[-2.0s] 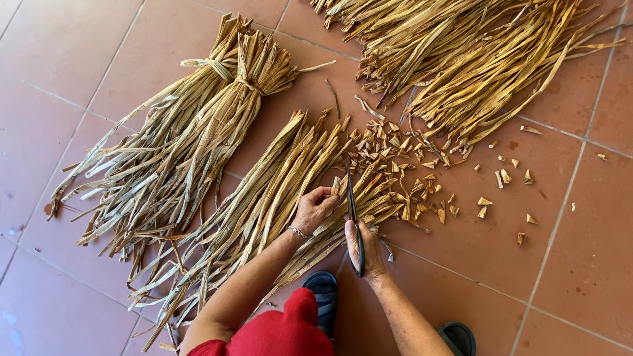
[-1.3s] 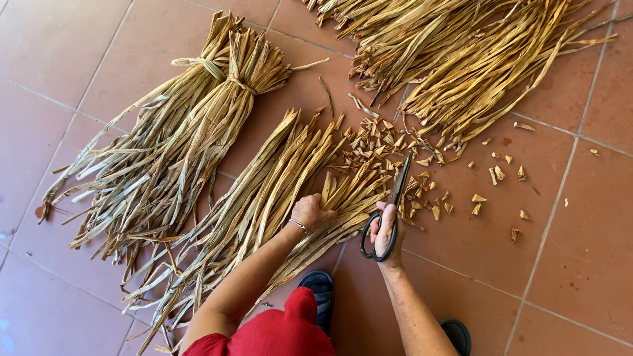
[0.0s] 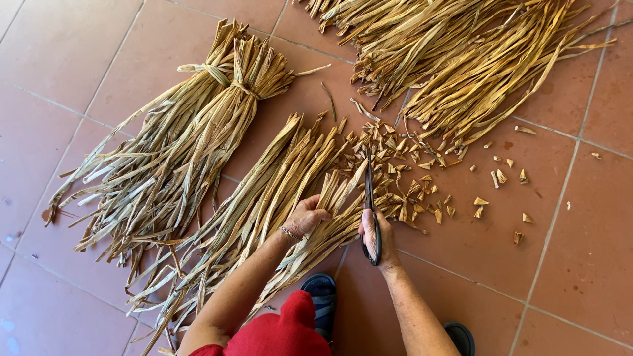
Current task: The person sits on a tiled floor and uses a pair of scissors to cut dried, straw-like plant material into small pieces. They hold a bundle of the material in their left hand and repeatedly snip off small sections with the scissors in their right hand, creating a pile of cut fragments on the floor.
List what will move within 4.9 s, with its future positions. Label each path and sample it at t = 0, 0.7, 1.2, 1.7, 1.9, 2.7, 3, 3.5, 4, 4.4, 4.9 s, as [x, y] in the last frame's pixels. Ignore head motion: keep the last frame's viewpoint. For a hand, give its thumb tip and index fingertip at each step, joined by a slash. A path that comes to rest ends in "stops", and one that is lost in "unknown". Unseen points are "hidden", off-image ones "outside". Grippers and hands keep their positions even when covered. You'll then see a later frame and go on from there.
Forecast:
black metal scissors: [370, 208] [378, 205] [373, 203] [349, 217] [348, 219] [368, 212] [414, 205] [390, 209] [365, 213] [360, 216] [349, 224]
left hand: [329, 216]/[333, 205] [335, 221]/[337, 208] [345, 225]/[346, 209] [328, 200]/[327, 193] [328, 201]/[328, 196] [334, 206]/[332, 199] [350, 220]/[343, 206] [344, 209]/[345, 196] [334, 203]/[334, 195] [335, 207]/[337, 199] [332, 193]/[331, 193]
right hand: [366, 211]/[361, 207] [361, 211]/[366, 202] [349, 206]/[358, 201] [349, 221]/[340, 212] [345, 221]/[343, 212] [367, 215]/[355, 215] [417, 204]/[401, 197] [391, 211]/[380, 204] [365, 216]/[357, 208] [359, 218]/[351, 212] [345, 226]/[344, 222]

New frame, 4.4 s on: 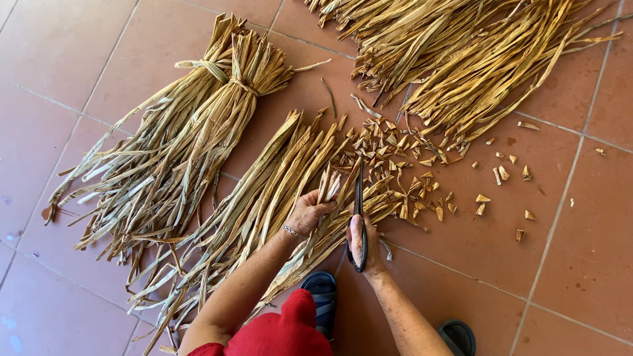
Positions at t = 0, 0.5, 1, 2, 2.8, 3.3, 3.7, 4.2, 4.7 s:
black metal scissors: [358, 214] [348, 222] [344, 223] [357, 220] [380, 216] [354, 224] [355, 224] [405, 211] [393, 216]
left hand: [334, 205]/[335, 196] [330, 191]/[329, 190] [329, 190]/[328, 189] [330, 190]/[330, 192] [336, 202]/[335, 200] [335, 200]/[333, 194] [337, 200]/[337, 195] [347, 209]/[342, 197] [339, 202]/[339, 195]
right hand: [357, 216]/[349, 209] [343, 225]/[342, 220] [341, 226]/[337, 227] [355, 224]/[346, 225] [376, 220]/[367, 216] [352, 228]/[347, 223] [352, 230]/[348, 224] [405, 211]/[389, 210] [394, 215]/[379, 213]

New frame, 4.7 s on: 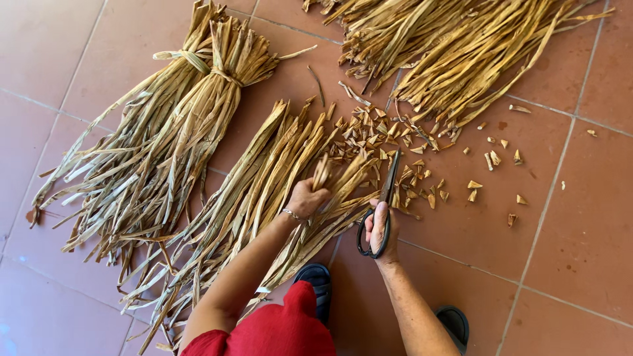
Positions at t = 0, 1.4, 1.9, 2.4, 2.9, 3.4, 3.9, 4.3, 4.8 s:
black metal scissors: [384, 205] [365, 205] [387, 204] [363, 205] [360, 204] [364, 205] [417, 207] [388, 209] [358, 215]
bunch of loose dried stalks: [297, 235] [298, 233] [313, 234] [299, 233] [297, 235] [302, 238] [319, 242] [302, 238] [299, 237]
left hand: [330, 193]/[330, 186] [332, 184]/[331, 187] [347, 191]/[337, 183] [330, 189]/[328, 182] [327, 193]/[327, 186] [341, 193]/[342, 188] [358, 210]/[345, 194] [338, 194]/[336, 180] [330, 195]/[328, 186]
right hand: [385, 204]/[370, 203] [363, 209]/[354, 211] [386, 206]/[373, 206] [365, 209]/[355, 204] [359, 209]/[352, 201] [362, 209]/[352, 213] [417, 206]/[400, 206] [386, 213]/[375, 211] [356, 221]/[351, 209]

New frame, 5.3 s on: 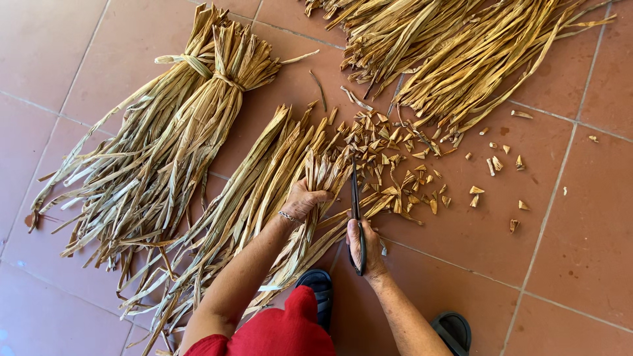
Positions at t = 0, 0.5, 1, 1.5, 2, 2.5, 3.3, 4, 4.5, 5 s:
black metal scissors: [356, 216] [389, 207] [420, 201] [392, 210] [362, 221] [363, 222] [404, 216] [367, 214] [377, 216] [429, 213]
bunch of loose dried stalks: [299, 237] [294, 233] [273, 210] [267, 201] stops
left hand: [331, 197]/[328, 184] [324, 189]/[323, 173] [320, 187]/[308, 156] [352, 205]/[349, 203] [348, 182]/[348, 180] [349, 183]/[350, 181] [353, 203]/[349, 199] [352, 194]/[348, 192] [348, 190]/[346, 187] [356, 219]/[355, 212]
right hand: [353, 220]/[348, 216] [390, 208]/[375, 206] [424, 198]/[405, 197] [390, 213]/[380, 211] [358, 225]/[359, 213] [359, 224]/[358, 217] [404, 218]/[390, 214] [364, 218]/[359, 219] [373, 217]/[365, 219] [430, 212]/[415, 209]

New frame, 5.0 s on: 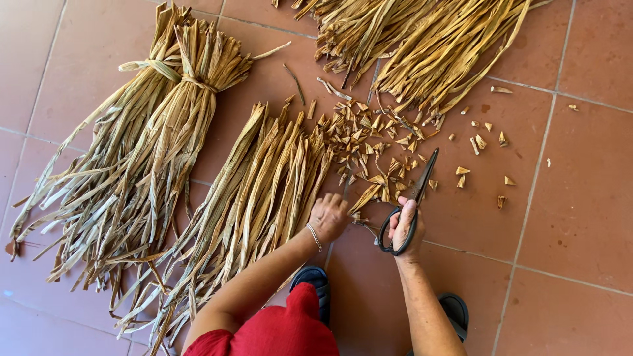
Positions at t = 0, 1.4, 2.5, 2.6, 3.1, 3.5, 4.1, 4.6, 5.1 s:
black metal scissors: [412, 203] [359, 204] [379, 187] stops
bunch of loose dried stalks: [252, 206] [252, 206] [244, 220] [251, 219] [270, 229] [267, 230] [215, 230] stops
left hand: [342, 215]/[341, 208] [324, 194]/[325, 195] [273, 178]/[232, 160] [274, 179]/[244, 165] [292, 206]/[266, 183] [315, 211]/[270, 161] [253, 201]/[241, 165] [282, 239]/[255, 183] [281, 239]/[250, 182]
right hand: [413, 203]/[399, 200] [358, 204]/[349, 209] [384, 199]/[396, 189] [365, 199]/[371, 190] [314, 207]/[325, 198] [324, 191]/[313, 202] [314, 197]/[313, 192] [320, 159]/[312, 149] [295, 160]/[294, 146]

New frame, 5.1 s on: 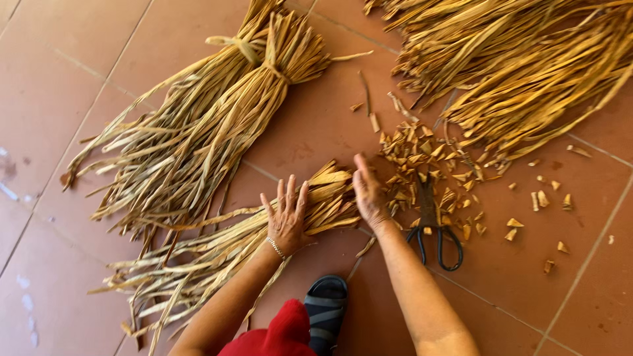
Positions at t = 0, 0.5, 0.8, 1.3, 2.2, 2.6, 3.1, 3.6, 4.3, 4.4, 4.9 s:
bunch of loose dried stalks: [265, 227] [271, 235] [280, 232] [275, 221] [280, 244] [294, 249] [287, 231] stops
single dried stalk strip: hidden hidden hidden hidden [334, 210] [297, 171] [290, 173] [340, 208] [359, 191] [359, 191] [332, 222]
left hand: [317, 244]/[303, 181] [306, 232]/[297, 184] [303, 225]/[298, 187] [294, 213]/[281, 180] [308, 222]/[300, 195] [326, 237]/[331, 210] [332, 212]/[320, 175] [345, 226]/[330, 179] [346, 226]/[327, 179] [345, 226]/[326, 179] [334, 226]/[327, 180]
right hand: [357, 171]/[356, 156] [421, 152]/[420, 152] [481, 162]/[473, 156] [475, 140]/[471, 144] [351, 197]/[354, 197] [337, 216]/[336, 213] [356, 223]/[356, 218] [357, 217]/[349, 207] [363, 187]/[370, 185] [366, 193]/[369, 183] [339, 223]/[331, 215]

